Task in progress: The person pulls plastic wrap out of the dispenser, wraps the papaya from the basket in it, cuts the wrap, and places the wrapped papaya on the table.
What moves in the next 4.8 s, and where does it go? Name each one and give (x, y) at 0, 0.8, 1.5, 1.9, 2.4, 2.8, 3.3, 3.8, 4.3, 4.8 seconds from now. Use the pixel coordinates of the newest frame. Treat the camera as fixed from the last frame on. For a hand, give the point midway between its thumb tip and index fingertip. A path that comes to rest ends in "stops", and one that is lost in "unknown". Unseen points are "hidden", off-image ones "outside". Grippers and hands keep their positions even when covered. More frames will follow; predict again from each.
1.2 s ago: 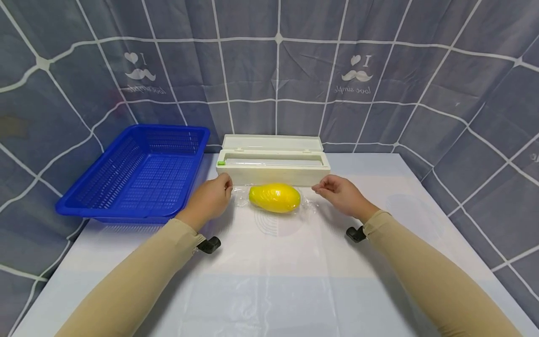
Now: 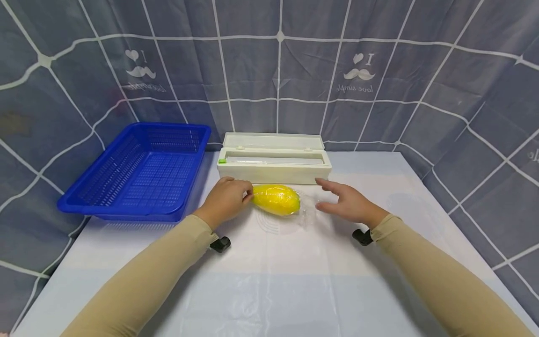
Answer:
left hand: (248, 197) (245, 199) (248, 201) (255, 199) (257, 196) (257, 197) (257, 198) (258, 198) (260, 199) (262, 204)
right hand: (311, 195) (296, 210) (295, 218) (292, 210) (284, 205) (285, 205) (285, 206) stops

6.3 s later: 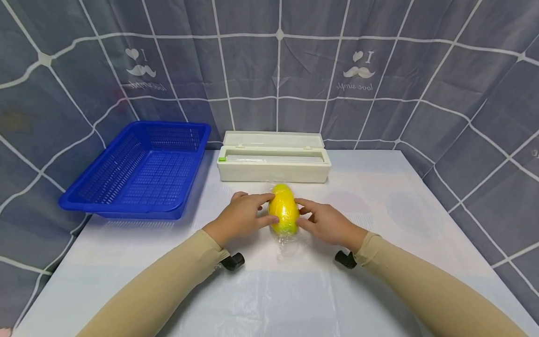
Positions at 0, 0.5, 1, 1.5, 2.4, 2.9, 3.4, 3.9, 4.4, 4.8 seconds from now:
left hand: (273, 207) (274, 215) (272, 238) (273, 235) (271, 243) (274, 229) (273, 217) (275, 207) stops
right hand: (292, 211) (290, 214) (288, 210) (287, 210) (290, 233) (289, 222) (282, 221) (285, 209) (280, 210) (284, 204)

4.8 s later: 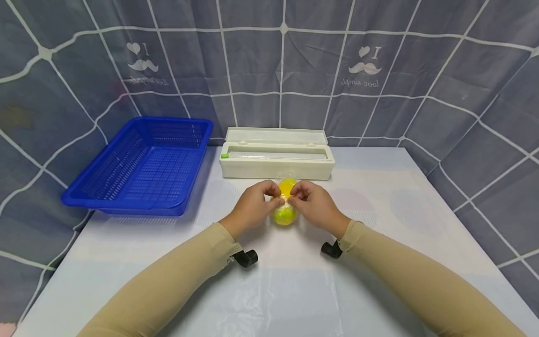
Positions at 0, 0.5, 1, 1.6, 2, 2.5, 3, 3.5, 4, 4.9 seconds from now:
left hand: (279, 201) (279, 205) (280, 207) (279, 205) (280, 204) (280, 204) (280, 205) (275, 202) (272, 196) (268, 207)

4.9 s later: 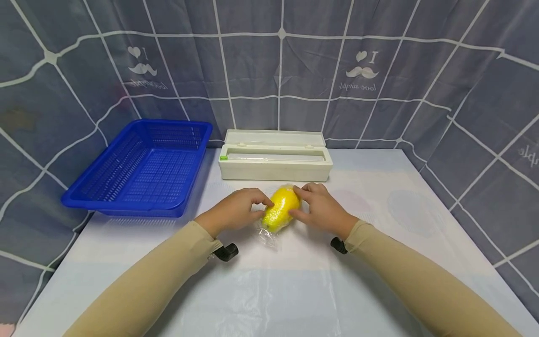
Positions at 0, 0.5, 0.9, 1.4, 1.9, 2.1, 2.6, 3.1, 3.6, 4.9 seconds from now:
left hand: (265, 210) (269, 234) (271, 236) (272, 225) (278, 224) (277, 218) (275, 212) (276, 209) (278, 204) (278, 196)
right hand: (288, 201) (286, 198) (286, 209) (283, 233) (282, 220) (282, 214) (284, 213) (284, 207) (285, 206) (284, 198)

